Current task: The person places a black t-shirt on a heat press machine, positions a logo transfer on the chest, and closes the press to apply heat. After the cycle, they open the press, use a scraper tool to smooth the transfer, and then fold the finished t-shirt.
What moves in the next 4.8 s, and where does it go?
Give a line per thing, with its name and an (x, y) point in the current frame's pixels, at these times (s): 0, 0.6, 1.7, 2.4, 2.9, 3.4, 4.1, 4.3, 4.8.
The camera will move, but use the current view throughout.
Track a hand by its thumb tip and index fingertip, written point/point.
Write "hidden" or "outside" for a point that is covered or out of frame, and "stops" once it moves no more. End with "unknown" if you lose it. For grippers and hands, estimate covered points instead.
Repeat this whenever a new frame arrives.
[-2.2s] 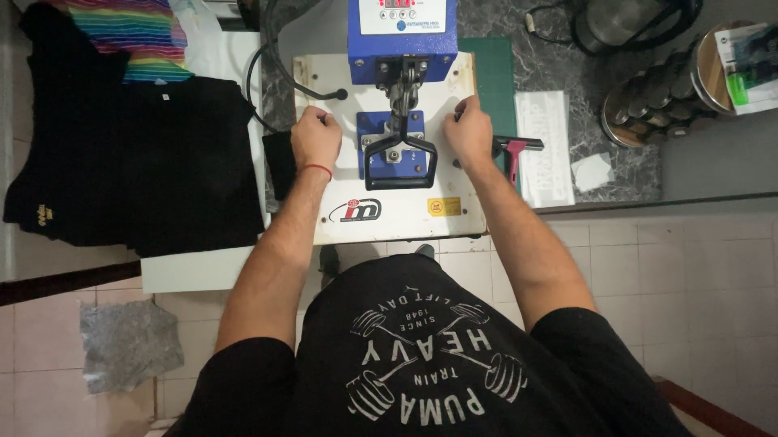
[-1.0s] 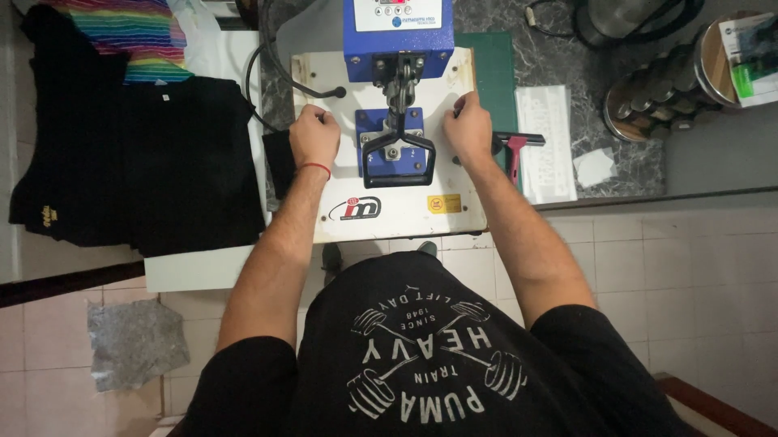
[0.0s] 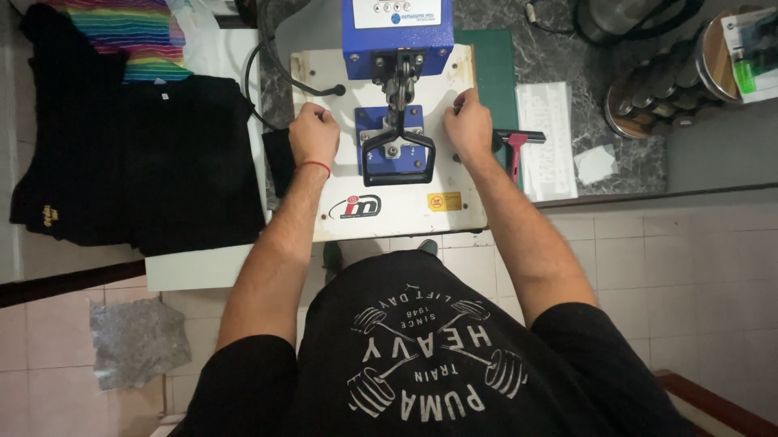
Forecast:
right hand: (450, 111)/(457, 105) (449, 111)/(457, 104) (449, 111)/(457, 103) (449, 111)/(457, 104) (449, 110)/(458, 103) (386, 188)/(396, 177) (375, 179)/(381, 172) stops

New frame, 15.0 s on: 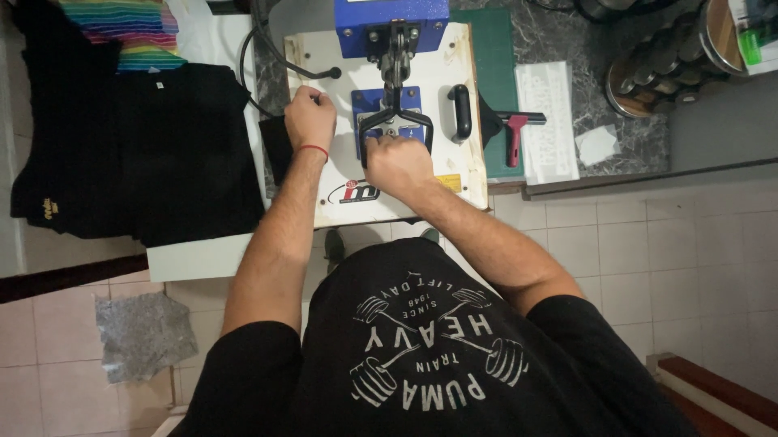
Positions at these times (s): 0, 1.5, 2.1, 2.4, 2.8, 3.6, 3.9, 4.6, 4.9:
left hand: (323, 96)/(321, 98) (324, 96)/(319, 98) (388, 116)/(384, 115) (386, 115)/(382, 112) (391, 116)/(382, 117) (390, 114)/(380, 123) (388, 112)/(375, 122) (395, 121)/(378, 131) (393, 126)/(381, 141)
right hand: (374, 157)/(379, 154) (366, 169)/(374, 150) (401, 112)/(402, 112) (407, 114)/(406, 114) (405, 113)/(409, 115) (402, 112)/(410, 116) (399, 112)/(410, 117) (402, 119)/(410, 121) (406, 125)/(410, 129)

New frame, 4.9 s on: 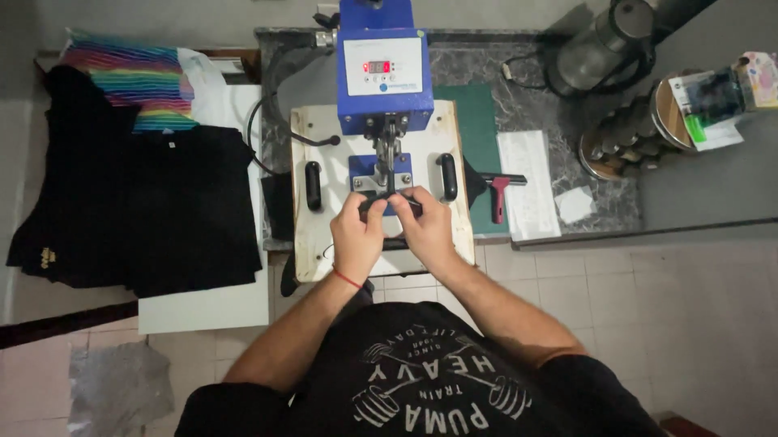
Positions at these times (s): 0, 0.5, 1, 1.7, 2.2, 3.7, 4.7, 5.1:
blue and white heat press: (382, 174) (383, 184) (381, 195) (370, 193) (374, 199) (460, 135) (487, 47) (484, 46)
left hand: (383, 198)/(373, 210) (382, 215)/(377, 224) (413, 312)/(387, 280) (385, 95)/(374, 102) (310, 61)/(316, 51) (414, 182)/(419, 185) (477, 225)/(470, 210) (422, 237)/(406, 229)
right hand: (395, 197)/(399, 201) (385, 227)/(398, 205) (416, 291)/(422, 272) (450, 106)/(469, 142) (462, 63)/(451, 84) (500, 160)/(502, 157) (471, 122)/(469, 107) (480, 113)/(475, 95)

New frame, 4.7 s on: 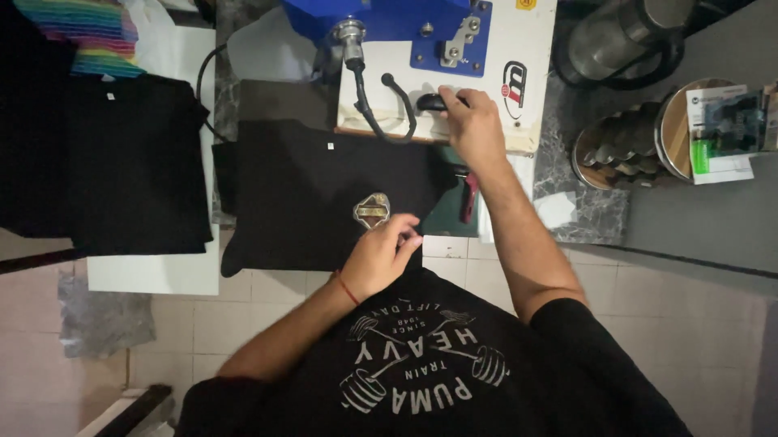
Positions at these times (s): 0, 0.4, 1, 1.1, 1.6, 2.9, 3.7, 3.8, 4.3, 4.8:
blue and white heat press: (445, 36) (428, 43) (378, 100) stops
pink and black scraper: (469, 189) (469, 189) (469, 189) (469, 189) (476, 178) (375, 214) (368, 203) (369, 209) (370, 263) (368, 221)
left hand: (419, 240)/(416, 221) (362, 241)/(348, 228) (285, 230)/(272, 207) (274, 229)/(260, 205) (354, 254)/(354, 230) (329, 226)/(331, 221) (320, 210)/(318, 198) (324, 212)/(322, 200) (329, 216)/(328, 204) (313, 206)/(310, 190)
right hand: (443, 110)/(443, 92) (452, 103)/(447, 81) (402, 229)/(406, 209) (415, 242)/(420, 225) (460, 197)/(482, 191) (375, 240)/(386, 209) (368, 224)/(379, 196) (368, 236)/(380, 208) (370, 278)/(381, 255) (367, 241)/(380, 219)

